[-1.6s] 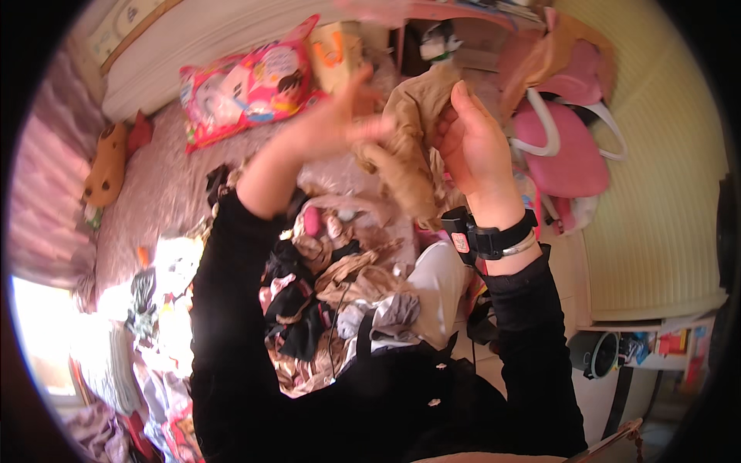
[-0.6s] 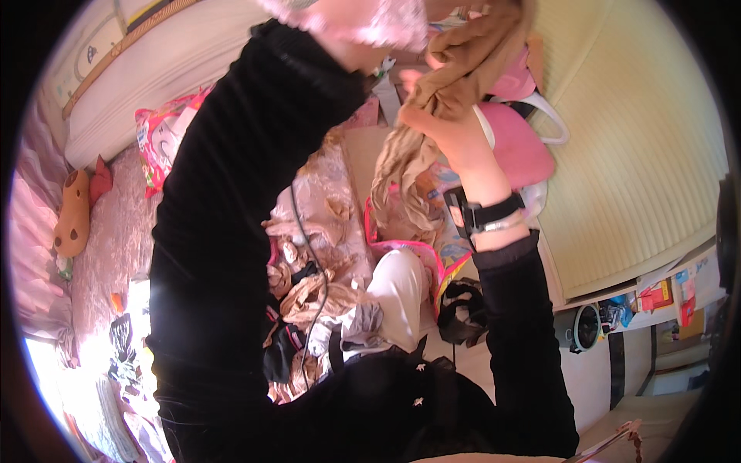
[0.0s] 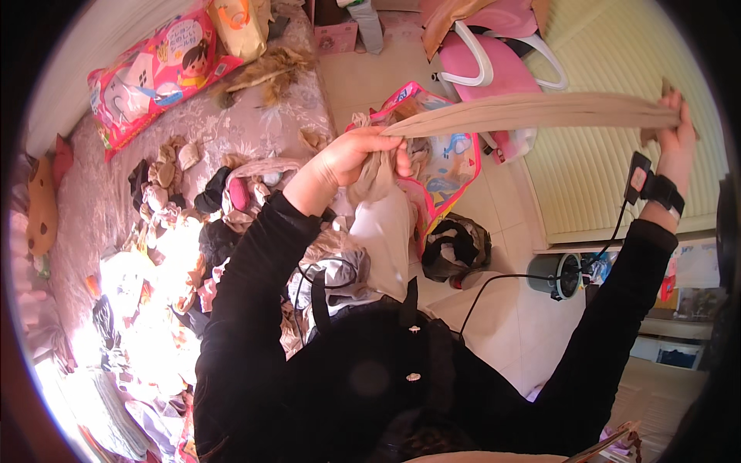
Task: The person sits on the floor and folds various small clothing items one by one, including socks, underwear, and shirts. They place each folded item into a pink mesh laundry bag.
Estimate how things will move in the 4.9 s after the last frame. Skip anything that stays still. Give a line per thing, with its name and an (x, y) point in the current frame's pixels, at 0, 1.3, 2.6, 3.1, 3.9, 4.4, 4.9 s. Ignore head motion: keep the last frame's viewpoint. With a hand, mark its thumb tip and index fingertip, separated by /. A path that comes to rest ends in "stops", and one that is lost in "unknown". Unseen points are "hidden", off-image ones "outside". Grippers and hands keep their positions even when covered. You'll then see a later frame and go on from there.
tan tights: (509, 112) (447, 161) (465, 181) (461, 174) (475, 171) (475, 175) (444, 185)
left hand: (395, 134)/(405, 145) (413, 129)/(425, 132) (424, 124)/(422, 149) (450, 142)/(450, 162) (447, 169)/(447, 185) (446, 181)/(431, 162) (412, 135)/(421, 144)
right hand: (678, 98)/(673, 88) (443, 180)/(454, 135) (466, 203)/(474, 172) (467, 197)/(473, 166) (477, 191)/(489, 160) (496, 159)/(493, 164) (474, 168)/(477, 176)

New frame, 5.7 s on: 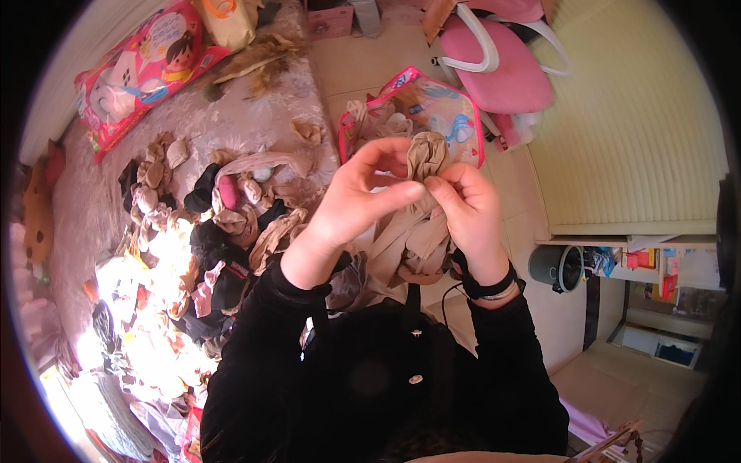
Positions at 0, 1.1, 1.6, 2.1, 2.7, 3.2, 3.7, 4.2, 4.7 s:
tan tights: (419, 208) (396, 188) (416, 193) (424, 168) (456, 86) (398, 141) stops
pale pink sheer stocking: (264, 162) (264, 162) (264, 162) (264, 162) (264, 162) (264, 162) (254, 163) (273, 190) (391, 181)
left hand: (403, 167)/(411, 153) (361, 150)/(373, 159) (344, 150)/(364, 158) (434, 198)/(438, 155) (210, 158)/(211, 145) (224, 187)/(221, 177) (209, 179)/(205, 179) (286, 254)/(287, 243) (177, 254)/(168, 253)
right hand: (432, 180)/(438, 187) (418, 172)/(421, 159) (478, 155)/(468, 152) (443, 120)/(448, 87) (468, 96)/(485, 76) (365, 199)/(358, 189) (351, 198)/(345, 189) (298, 248)/(277, 218) (367, 210)/(364, 221)

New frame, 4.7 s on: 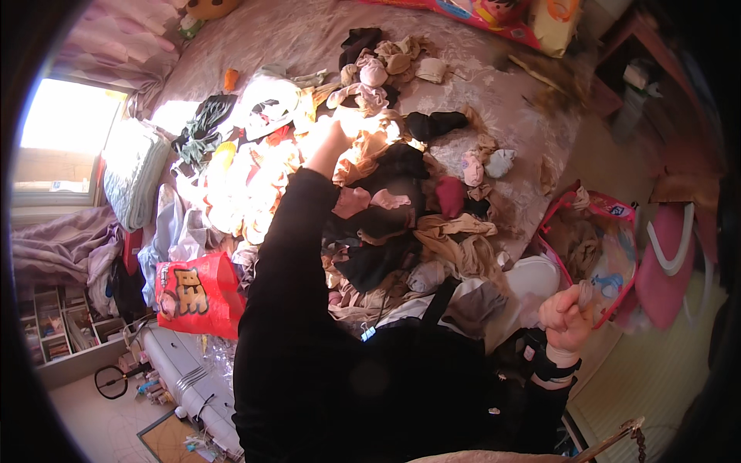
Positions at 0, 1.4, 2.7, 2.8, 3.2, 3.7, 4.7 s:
pale pink sheer stocking: (585, 299) (559, 229) (570, 315) (573, 322) (605, 312) (551, 241) (607, 315)
knotted light beige stockings: (353, 133) (495, 215) (533, 274) (537, 276) (538, 320) (513, 257) (542, 263)
left hand: (353, 138)/(345, 128) (472, 119)/(478, 111) (491, 201)/(494, 188) (481, 203)/(485, 192) (466, 223)/(471, 218) (504, 241)/(511, 232) (485, 208)/(485, 201)
right hand: (573, 312)/(559, 312) (537, 231)/(545, 215) (608, 326)/(595, 331) (615, 338)/(601, 343) (620, 341)/(610, 335) (539, 260)/(529, 250) (607, 331)/(597, 337)

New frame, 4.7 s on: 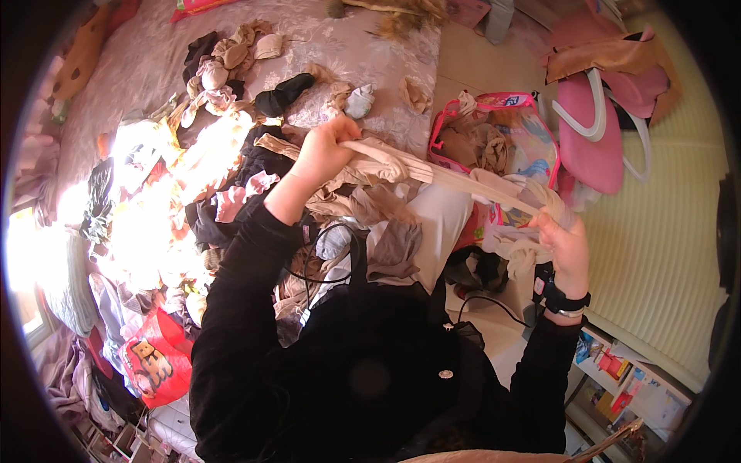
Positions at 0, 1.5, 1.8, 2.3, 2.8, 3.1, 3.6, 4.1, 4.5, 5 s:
pale pink sheer stocking: (538, 199) (503, 238) (464, 254) (508, 271) (472, 285) (513, 291) (585, 194) (384, 87) stops
knotted light beige stockings: (434, 176) (476, 265) (466, 279) (480, 210) (483, 208) (489, 204) (425, 182) (436, 193) (435, 114) (520, 172)
tan sheer stocking: (289, 150) (341, 75) (334, 69) (325, 61) stops
left hand: (354, 149)/(350, 142) (346, 5)/(345, 9) unknown
right hand: (543, 214)/(536, 225) (498, 279)/(490, 274) (486, 265)/(475, 260) (502, 297)/(489, 289) (460, 315)/(451, 317) (511, 323)/(491, 323) (617, 196)/(598, 185) (465, 152)/(462, 146) (472, 192)/(429, 181) (586, 163)/(572, 157)

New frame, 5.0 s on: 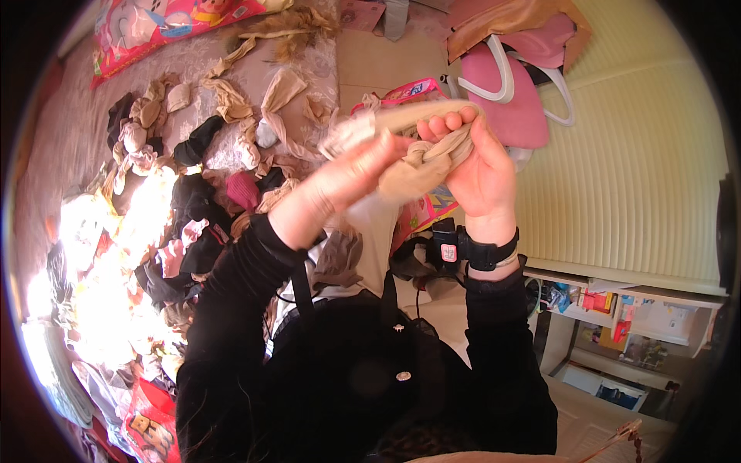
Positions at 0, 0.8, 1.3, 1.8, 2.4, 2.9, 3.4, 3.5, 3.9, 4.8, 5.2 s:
knotted light beige stockings: (417, 150) (454, 170) (425, 177) (410, 132) (461, 184) (428, 188) (422, 175) (421, 176) (411, 181) (454, 146) (423, 131)
left hand: (389, 130)/(428, 143) (423, 154)/(424, 142) (418, 140)/(450, 148) (386, 91)/(414, 100) (470, 201)/(484, 174) (459, 183)/(462, 182) (434, 190)/(433, 183) (440, 186)/(441, 170) (432, 186)/(427, 156) (278, 147)/(274, 121) (142, 224)/(136, 213)
right hand: (481, 119)/(464, 119) (518, 151)/(505, 148) (486, 146)/(468, 140) (463, 160)/(448, 164) (492, 168)/(486, 184) (491, 164)/(478, 148) (457, 184)/(455, 177) (449, 190)/(446, 180) (437, 184)/(434, 178) (502, 134)/(504, 122) (368, 206)/(360, 191)

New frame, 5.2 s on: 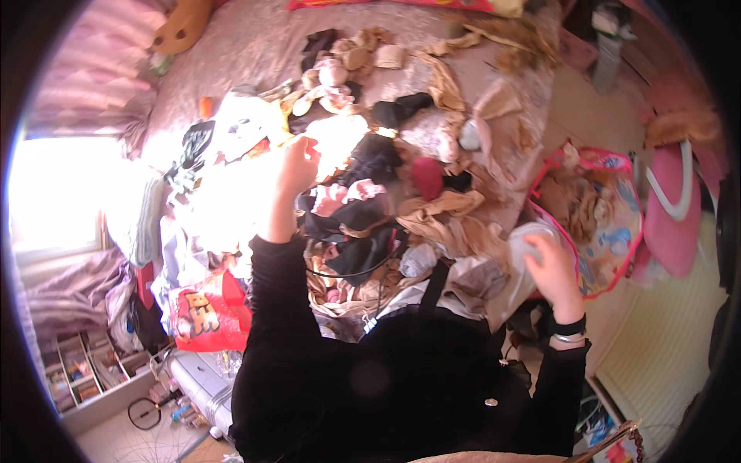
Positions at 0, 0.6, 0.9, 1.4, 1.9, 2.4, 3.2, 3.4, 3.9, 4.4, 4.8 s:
beige stocking with grey end: hidden (363, 92) (504, 228) (575, 267) (564, 264) (474, 232) (557, 235) (565, 253) (591, 240) (581, 275) (615, 361)
left hand: (313, 154)/(311, 141) (361, 93)/(369, 89) (487, 280)/(479, 274) (456, 296)/(446, 289) (433, 250)/(429, 263) (459, 187)/(472, 192) (540, 239)/(557, 261) (539, 271)/(554, 285) (493, 258)/(485, 270) (555, 221)/(565, 208) (427, 221)/(422, 200)
right hand: (530, 257)/(531, 240) (505, 248)/(497, 237) (510, 193)/(495, 190) (651, 223)/(646, 214) (682, 253)/(666, 254) (532, 276)/(524, 259) (614, 204)/(601, 190) (622, 210)/(614, 196) (672, 225)/(660, 206) (601, 314)/(604, 290) (623, 392)/(627, 384)

